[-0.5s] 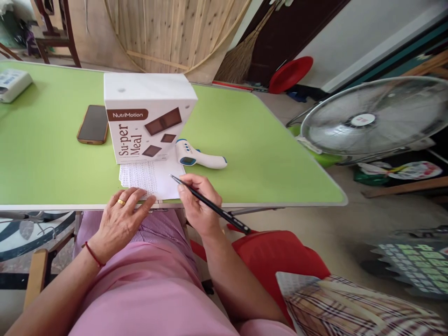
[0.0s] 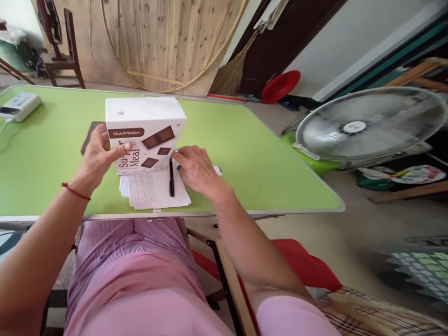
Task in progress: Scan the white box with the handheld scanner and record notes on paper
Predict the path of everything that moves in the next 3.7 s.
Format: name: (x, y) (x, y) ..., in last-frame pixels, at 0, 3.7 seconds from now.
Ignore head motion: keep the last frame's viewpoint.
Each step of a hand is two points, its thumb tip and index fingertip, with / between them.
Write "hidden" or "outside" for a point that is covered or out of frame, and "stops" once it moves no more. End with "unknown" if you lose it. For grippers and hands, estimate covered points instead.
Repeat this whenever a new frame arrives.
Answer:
white and blue handheld scanner: (203, 166) (162, 190)
left hand: (134, 154)/(122, 132) (137, 164)/(127, 152)
right hand: (189, 162)/(170, 154) (152, 198)/(151, 196)

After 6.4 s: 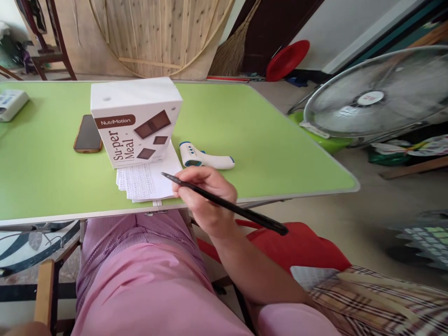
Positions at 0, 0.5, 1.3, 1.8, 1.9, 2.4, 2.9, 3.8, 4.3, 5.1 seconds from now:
black pen: (223, 203) (198, 202) (195, 201) stops
right hand: (175, 185)/(177, 182) (165, 197)/(167, 199) (164, 196)/(168, 204) stops

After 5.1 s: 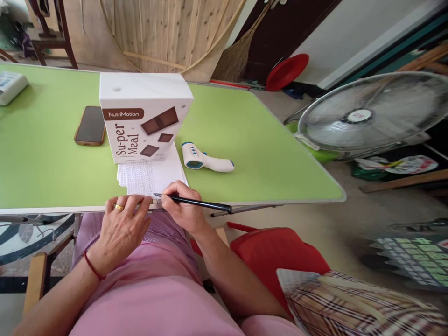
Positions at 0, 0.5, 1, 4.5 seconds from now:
black pen: (194, 202) (194, 202) (198, 202) (170, 171)
right hand: (164, 195)/(167, 202) (164, 195)/(168, 202) (168, 194)/(170, 202) (192, 174)/(182, 168)

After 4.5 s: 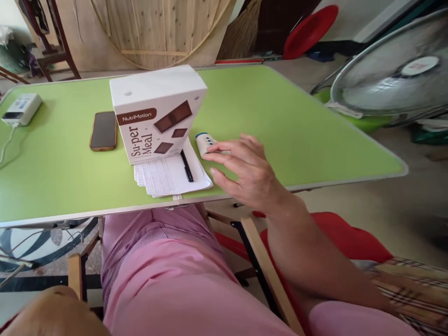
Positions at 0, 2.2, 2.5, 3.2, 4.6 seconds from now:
white and blue handheld scanner: (212, 147) (212, 147) (221, 148) (187, 176) (185, 176)
right hand: (213, 166)/(201, 160) (225, 156)/(220, 129) (218, 157)/(213, 142) (179, 183)/(180, 191) (178, 187)/(176, 191)

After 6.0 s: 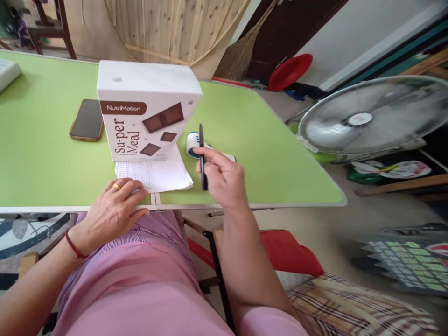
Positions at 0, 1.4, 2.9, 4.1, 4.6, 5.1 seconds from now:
black pen: (202, 158) (193, 199) (199, 199) stops
right hand: (204, 163)/(191, 154) (158, 192)/(163, 196) (164, 191)/(168, 196) stops

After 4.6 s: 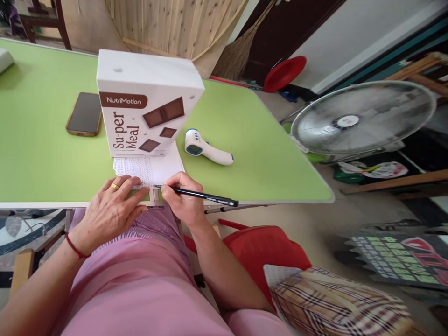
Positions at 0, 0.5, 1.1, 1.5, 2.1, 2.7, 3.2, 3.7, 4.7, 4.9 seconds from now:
white Super Meal box: (147, 105) (147, 105) (147, 105) (147, 105) (147, 81) (147, 64) (143, 100) (167, 103) (152, 100) (149, 101)
black pen: (197, 194) (196, 194) (212, 187) (213, 182) (170, 164) stops
stack of white note paper: (148, 168) (148, 168) (148, 168) (148, 168) (148, 168) (145, 170) (143, 177) (143, 179) (143, 185) (143, 185)
right hand: (164, 186)/(166, 191) (162, 186)/(165, 191) (196, 171)/(188, 163) (198, 166)/(187, 160) (169, 147)/(160, 147) (149, 199)/(146, 169) (149, 207)/(146, 175) (156, 206)/(151, 174) (156, 195)/(151, 175) (167, 180)/(159, 168)

